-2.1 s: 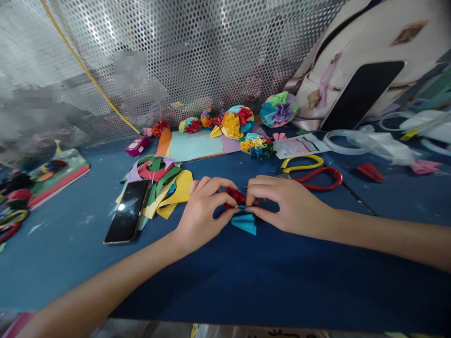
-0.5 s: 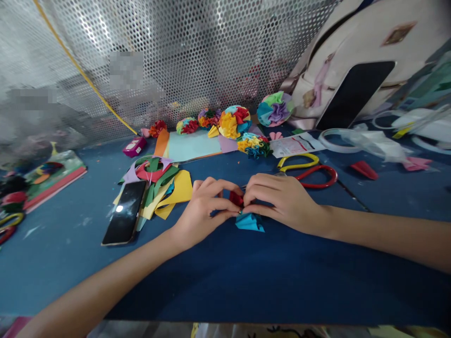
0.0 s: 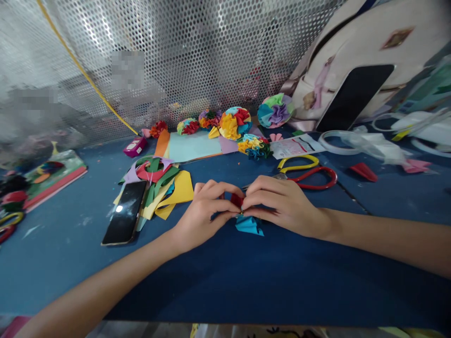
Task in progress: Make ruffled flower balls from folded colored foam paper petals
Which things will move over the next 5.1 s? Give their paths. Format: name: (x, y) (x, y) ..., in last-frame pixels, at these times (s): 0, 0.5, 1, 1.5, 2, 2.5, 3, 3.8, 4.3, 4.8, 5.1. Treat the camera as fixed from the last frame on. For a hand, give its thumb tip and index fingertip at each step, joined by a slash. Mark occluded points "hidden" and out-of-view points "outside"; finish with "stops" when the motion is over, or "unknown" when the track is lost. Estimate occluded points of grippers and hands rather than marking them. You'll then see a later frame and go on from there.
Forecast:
red, blue and yellow folded petal cluster: (245, 213) (246, 214) (240, 214) (241, 214) (241, 214) (242, 213) (241, 213) (238, 207) stops
left hand: (238, 209)/(240, 217) (245, 218)/(240, 218) (234, 206)/(232, 216) (240, 208)/(236, 214) (240, 210)/(241, 215) (241, 210)/(245, 217) (241, 209)/(244, 216) (236, 202)/(240, 210) stops
right hand: (243, 208)/(244, 208) (243, 209)/(245, 210) (241, 208)/(242, 208) (243, 208)/(244, 210) (244, 208)/(246, 213) (257, 167)/(258, 172) (258, 169)/(259, 172) (255, 183)/(256, 182) (260, 181)/(263, 185) (260, 180)/(260, 183) (261, 194)/(260, 200)

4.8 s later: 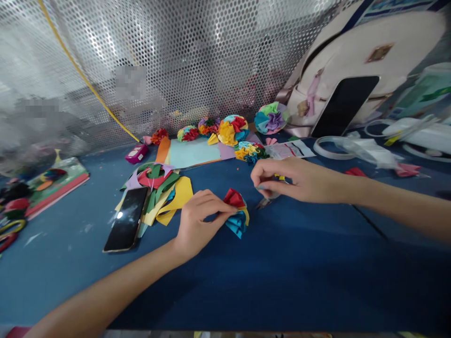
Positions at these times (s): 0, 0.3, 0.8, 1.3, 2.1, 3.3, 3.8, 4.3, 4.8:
right hand: (257, 185)/(258, 189) (259, 199)/(258, 205) (253, 204)/(250, 209) (252, 210)/(249, 213) (254, 197)/(246, 204) (244, 205)/(244, 207) (245, 201)/(245, 206) (244, 200)/(241, 206) (240, 206)/(244, 207)

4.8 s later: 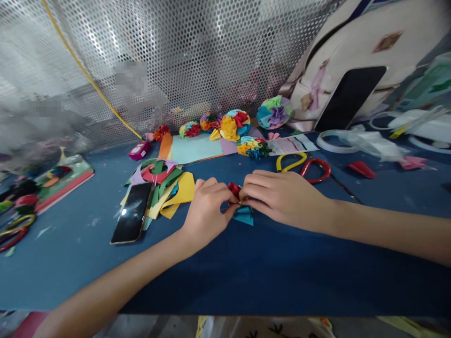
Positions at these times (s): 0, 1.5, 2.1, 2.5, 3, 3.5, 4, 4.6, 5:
red, blue and yellow folded petal cluster: (241, 205) (241, 200) (240, 195) (239, 195) (237, 195) (239, 195) (242, 198) stops
left hand: (236, 203)/(236, 208) (239, 198)/(238, 203) (231, 195)/(234, 197) (230, 200)/(233, 198) (224, 198)/(230, 197) (225, 195)/(229, 193) (229, 197)/(234, 195) (236, 196)/(236, 197) (235, 196)/(237, 196)
right hand: (242, 198)/(247, 199) (246, 196)/(251, 202) (261, 163)/(256, 167) (247, 197)/(231, 181) (247, 198)/(232, 181) (248, 201)/(232, 183) (248, 201)/(234, 183) (248, 205)/(232, 185) (247, 201)/(243, 184)

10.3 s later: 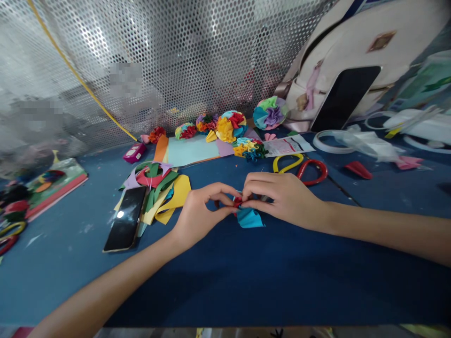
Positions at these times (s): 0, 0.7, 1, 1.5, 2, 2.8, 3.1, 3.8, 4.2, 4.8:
left hand: (236, 207)/(239, 198) (235, 209)/(235, 198) (230, 210)/(236, 198) (236, 211)/(239, 193) (235, 202)/(237, 206) (234, 204)/(238, 203) (236, 206)/(241, 205) (240, 206)/(243, 207) (237, 202)/(241, 209) (235, 203)/(238, 210)
right hand: (240, 202)/(247, 203) (242, 201)/(241, 204) (243, 202)/(243, 205) (240, 200)/(242, 203) (258, 173)/(259, 177) (261, 186)/(254, 194) (259, 190)/(254, 195) (257, 197)/(252, 201) (257, 201)/(249, 204) (261, 189)/(250, 195)

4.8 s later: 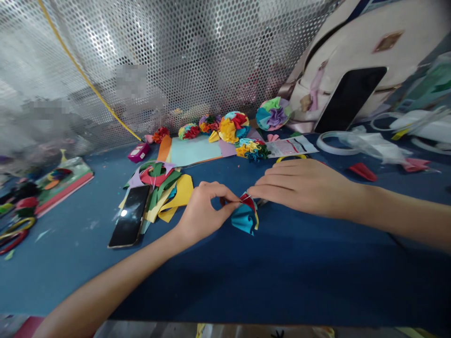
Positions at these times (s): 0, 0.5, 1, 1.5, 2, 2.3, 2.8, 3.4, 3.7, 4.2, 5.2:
red, blue and yellow folded petal cluster: (245, 214) (248, 218) (247, 218) (248, 216) (248, 216) (249, 217) (249, 215) (245, 213) (244, 213) (242, 213) (224, 198)
left hand: (236, 202)/(240, 208) (241, 208)/(242, 212) (241, 212)/(237, 213) (244, 212)/(240, 213) (238, 210)/(240, 213) (238, 213)/(238, 215) (235, 209)/(242, 210) (238, 203)/(237, 211) (232, 210)/(236, 211) (234, 204)/(235, 210) (201, 203)/(210, 198)
right hand: (262, 188)/(251, 194) (261, 192)/(255, 200) (255, 199)/(254, 206) (245, 203)/(249, 208) (247, 197)/(257, 203) (243, 205)/(246, 208) (252, 198)/(246, 206) (246, 200)/(251, 206) (249, 208)/(248, 211) (247, 201)/(252, 209) (248, 206)/(228, 196)

